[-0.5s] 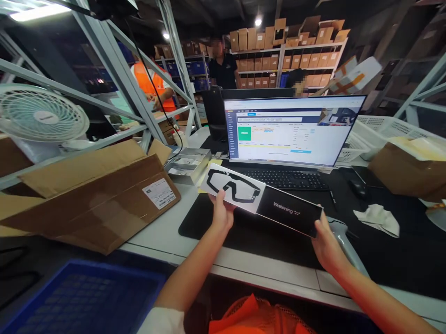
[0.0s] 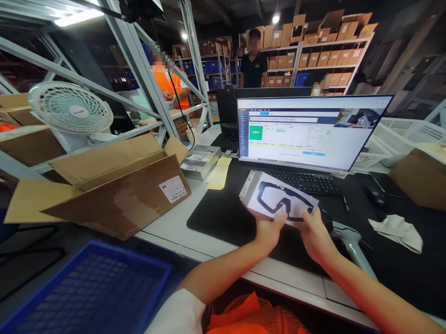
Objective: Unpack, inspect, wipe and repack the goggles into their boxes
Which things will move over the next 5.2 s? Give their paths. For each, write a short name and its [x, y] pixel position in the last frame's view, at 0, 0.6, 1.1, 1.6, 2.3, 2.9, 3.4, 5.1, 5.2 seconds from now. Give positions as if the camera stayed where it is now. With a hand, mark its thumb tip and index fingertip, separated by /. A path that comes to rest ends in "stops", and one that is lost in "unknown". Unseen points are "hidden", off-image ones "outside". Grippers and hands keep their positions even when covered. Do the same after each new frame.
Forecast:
white and black goggles box: [279, 201] [285, 214] stops
yellow sticker sheets: [219, 173] [219, 173] [224, 170] [220, 167] [237, 176] [236, 185] [236, 186] [220, 181] [221, 182]
left hand: [286, 214]/[263, 195] [265, 236]/[263, 199] [228, 164]/[223, 161] [222, 167]/[220, 157] [249, 191]/[261, 172] [250, 191]/[264, 178] [251, 189]/[263, 178] [225, 175]/[218, 172] [226, 172]/[218, 168]
right hand: [304, 208]/[303, 196] [315, 213]/[300, 210] [334, 217]/[326, 210] [334, 212]/[328, 207] [260, 167]/[266, 175] [261, 171]/[265, 178] [261, 168]/[265, 177] [297, 226]/[294, 203] [295, 225]/[293, 201]

